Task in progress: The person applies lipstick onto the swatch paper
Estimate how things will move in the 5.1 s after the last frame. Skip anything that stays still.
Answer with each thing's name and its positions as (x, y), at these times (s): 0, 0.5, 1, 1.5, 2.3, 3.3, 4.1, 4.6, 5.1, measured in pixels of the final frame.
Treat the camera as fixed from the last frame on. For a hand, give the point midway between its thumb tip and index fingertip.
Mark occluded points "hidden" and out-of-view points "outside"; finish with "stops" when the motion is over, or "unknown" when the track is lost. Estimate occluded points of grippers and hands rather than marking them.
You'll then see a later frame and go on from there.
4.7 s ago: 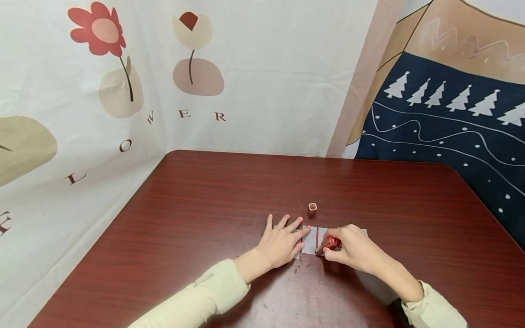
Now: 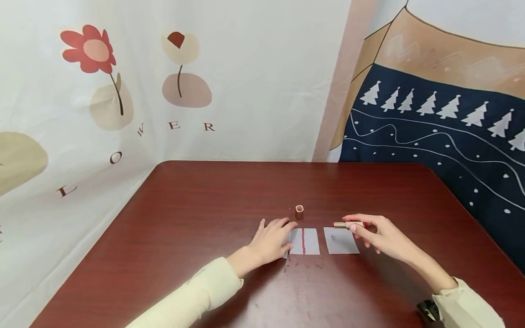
left hand: (287, 235) (298, 237) (326, 239) (322, 241) stops
right hand: (340, 227) (350, 231) (350, 230) (347, 229) (342, 228) (344, 229) (344, 232) stops

